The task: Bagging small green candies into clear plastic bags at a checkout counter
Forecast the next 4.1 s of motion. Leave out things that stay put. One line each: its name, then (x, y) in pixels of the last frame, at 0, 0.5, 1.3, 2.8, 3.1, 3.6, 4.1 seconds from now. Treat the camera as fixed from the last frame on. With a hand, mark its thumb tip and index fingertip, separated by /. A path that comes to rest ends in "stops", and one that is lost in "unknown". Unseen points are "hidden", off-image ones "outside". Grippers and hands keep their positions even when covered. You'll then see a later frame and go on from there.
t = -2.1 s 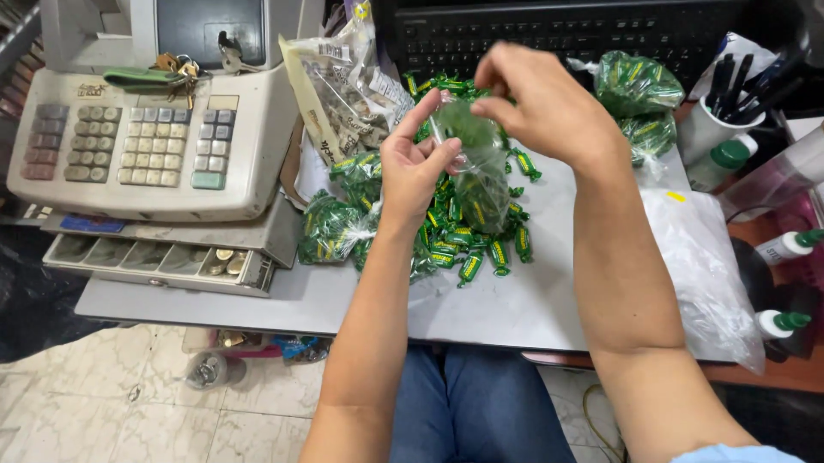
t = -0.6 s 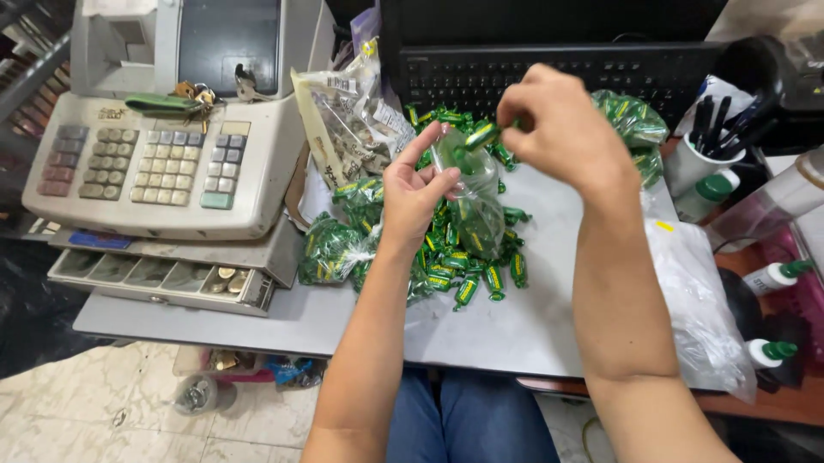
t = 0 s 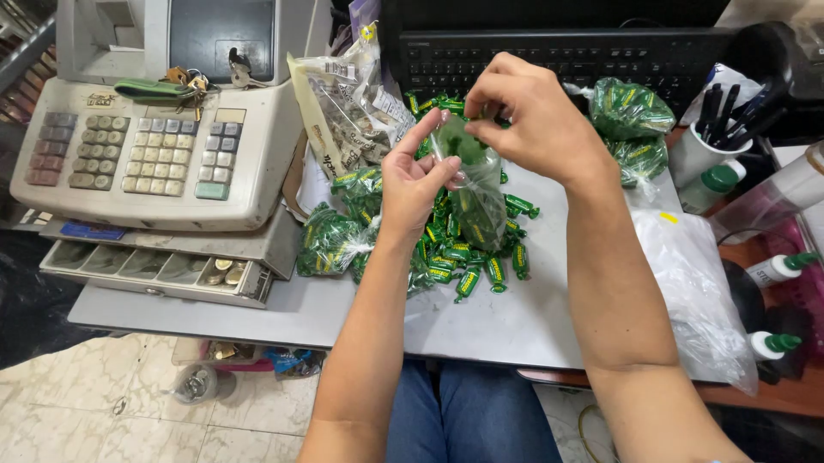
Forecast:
clear plastic bag of green candies: (475, 190) (468, 190) (474, 193) (475, 196) (477, 203) (484, 187) (490, 202)
left hand: (458, 161)/(438, 111) (439, 154)/(421, 112) (451, 160)/(430, 111) (458, 163)/(435, 111) (464, 165)/(446, 111) (462, 165)/(442, 111) (499, 161)/(476, 104)
right hand: (470, 127)/(472, 118) (460, 151)/(454, 103) (481, 112)/(471, 107) (489, 160)/(472, 158) (465, 168)/(466, 150) (520, 144)/(524, 133) (531, 140)/(527, 133)

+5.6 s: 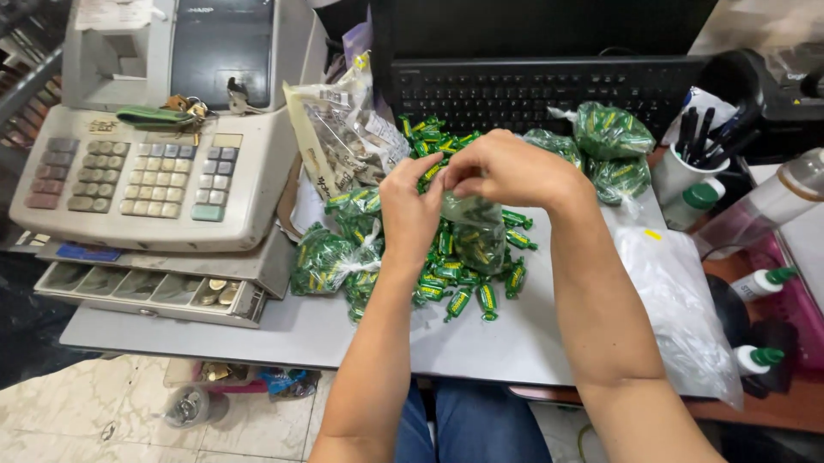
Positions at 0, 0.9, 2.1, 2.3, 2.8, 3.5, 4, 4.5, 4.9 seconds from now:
clear plastic bag of green candies: (475, 231) (480, 233) (401, 135) (413, 136) (464, 157) (476, 201) (500, 219) (493, 225) (495, 215)
left hand: (444, 175)/(444, 155) (434, 187)/(442, 182) (417, 148)/(440, 132) (434, 159)/(446, 155) (484, 176)/(494, 180) (466, 182)/(474, 182) (493, 187)/(512, 177) (492, 190)/(491, 188) (500, 185)/(502, 186)
right hand: (452, 194)/(451, 193) (458, 191)/(465, 192) (435, 159)/(454, 180) (487, 167)/(482, 187) (522, 171)/(511, 162) (486, 196)/(491, 197) (507, 182)/(522, 170) (500, 197)/(519, 184) (500, 188)/(501, 184)

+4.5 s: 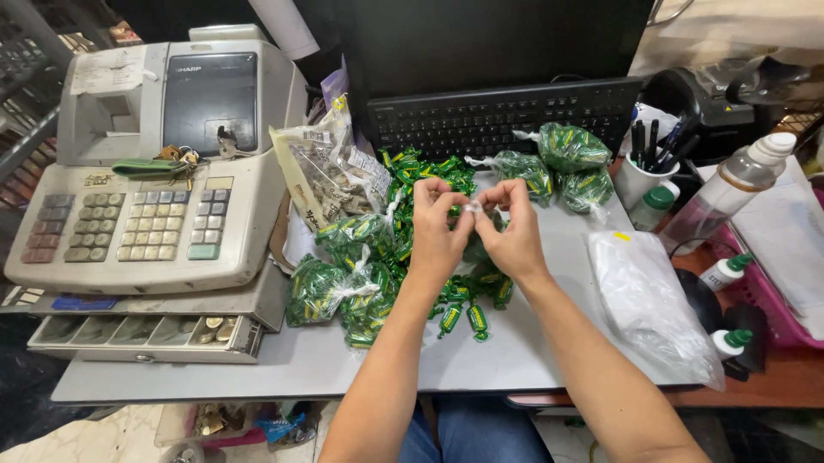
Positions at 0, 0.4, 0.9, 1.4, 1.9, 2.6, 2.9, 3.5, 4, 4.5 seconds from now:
clear plastic bag of green candies: (474, 242) (474, 232) (504, 247) (554, 210) stops
clear plastic bag of green candies: hidden hidden hidden hidden hidden hidden hidden hidden (691, 343) (789, 390)
left hand: (467, 207)/(466, 206) (474, 203)/(476, 204) (503, 221)/(501, 220) (482, 210)/(476, 198) (582, 305)/(586, 293) (657, 378)/(656, 333) (659, 373)/(652, 329) (678, 380)/(646, 315) (671, 363)/(635, 331) (669, 366)/(630, 323)
right hand: (475, 213)/(490, 200) (474, 205)/(474, 201) (516, 186)/(522, 174) (558, 198)/(596, 158) (672, 375)/(667, 359) (684, 360)/(681, 347) (687, 342)/(681, 338) (713, 360)/(682, 337) (701, 333)/(705, 330) outside

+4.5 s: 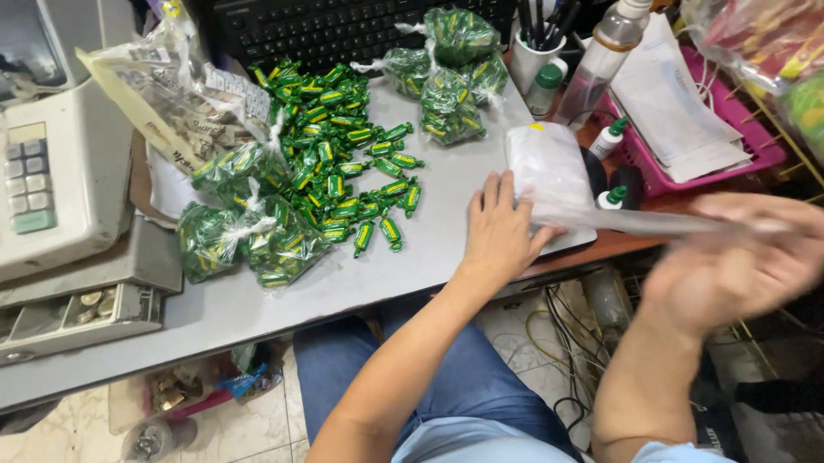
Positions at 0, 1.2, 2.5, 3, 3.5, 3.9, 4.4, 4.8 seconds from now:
clear plastic bag of green candies: (644, 223) (386, 157) (361, 124) (351, 128) (231, 83) (215, 92) (272, 96) (294, 47)
left hand: (561, 231)/(529, 201) (331, 118)/(325, 109) (359, 129)/(332, 126) (325, 139)/(327, 124) (222, 118)/(223, 97) (203, 132)/(209, 98) (247, 118)/(249, 85) (271, 56)/(275, 29)
right hand: (741, 212)/(755, 218) (373, 135)/(367, 120) (388, 119)/(389, 106) (381, 127)/(360, 123) (300, 82)/(290, 55) (318, 104)/(319, 98) (357, 106)/(350, 91) (366, 67)/(355, 48)

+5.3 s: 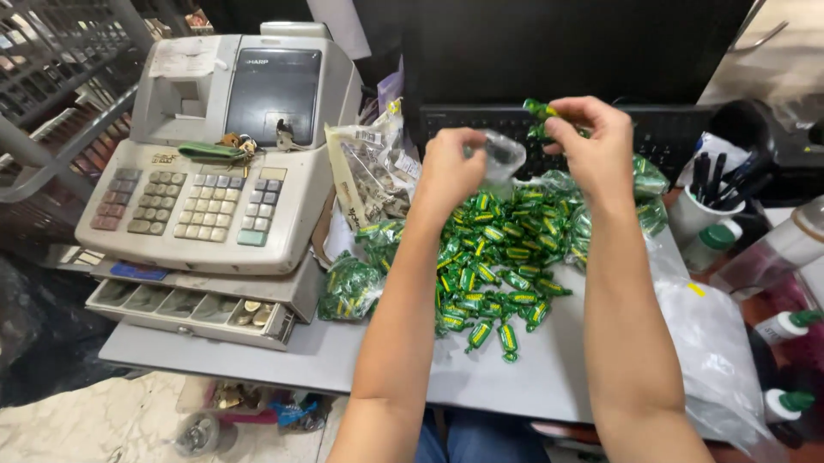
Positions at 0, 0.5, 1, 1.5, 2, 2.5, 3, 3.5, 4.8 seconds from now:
clear plastic bag of green candies: (496, 161) (479, 175) (489, 180) (484, 177) (491, 189) (481, 169) (485, 180) (474, 187) (480, 177)
handful of green wrapped candies: (546, 118) (516, 149) hidden hidden hidden hidden hidden hidden hidden
handful of green wrapped candies: hidden hidden hidden hidden hidden hidden (518, 97) (502, 144) hidden
left hand: (482, 155)/(491, 145) (492, 164)/(502, 135) (492, 157)/(496, 126) (495, 158)/(494, 126) (501, 165)/(506, 130) (489, 150)/(483, 121) (498, 158)/(495, 126) (488, 160)/(496, 127) (482, 157)/(482, 126)
right hand: (542, 125)/(548, 108) (490, 143)/(500, 136) (495, 207)/(508, 198) (521, 114)/(525, 107) (516, 105)/(521, 65) (470, 194)/(480, 199) (515, 107)/(509, 103) (497, 154)/(490, 150) (536, 156)/(538, 143)

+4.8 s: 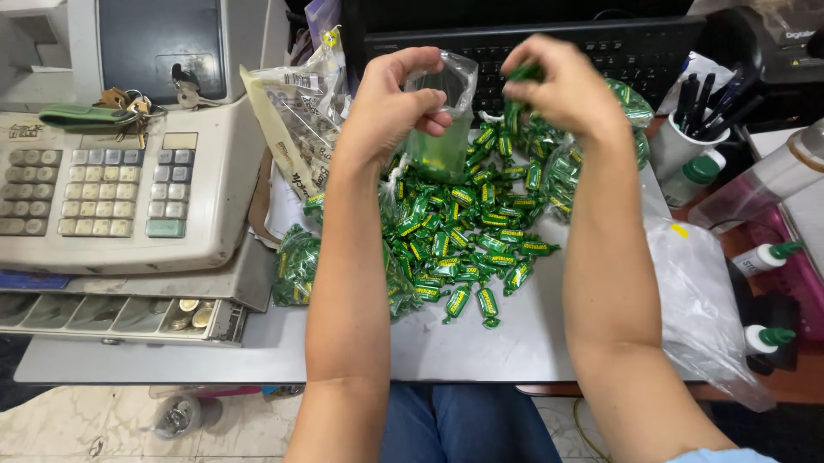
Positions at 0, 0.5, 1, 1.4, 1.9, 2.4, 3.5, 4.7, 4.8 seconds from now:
clear plastic bag of green candies: (442, 122) (461, 135) (476, 148) (467, 143) (455, 132) (450, 123) (453, 144) (442, 144) (442, 145)
handful of green wrapped candies: (520, 85) (514, 35) (498, 33) (516, 10) hidden hidden hidden hidden hidden
handful of green wrapped candies: hidden hidden hidden hidden hidden hidden (504, 31) (461, 105) hidden
left hand: (442, 97)/(439, 56) (472, 117)/(480, 67) (481, 121)/(491, 64) (477, 116)/(485, 76) (462, 107)/(460, 56) (456, 101)/(452, 53) (483, 106)/(480, 64) (450, 107)/(454, 66) (449, 107)/(462, 71)
right hand: (506, 91)/(508, 73) (487, 34)/(504, 8) (471, 34)/(489, 14) (503, 19)/(513, 3) (495, 47)/(501, 32) (448, 137)/(457, 125) (488, 38)/(483, 25) (463, 107)/(451, 93) (459, 101)/(444, 86)

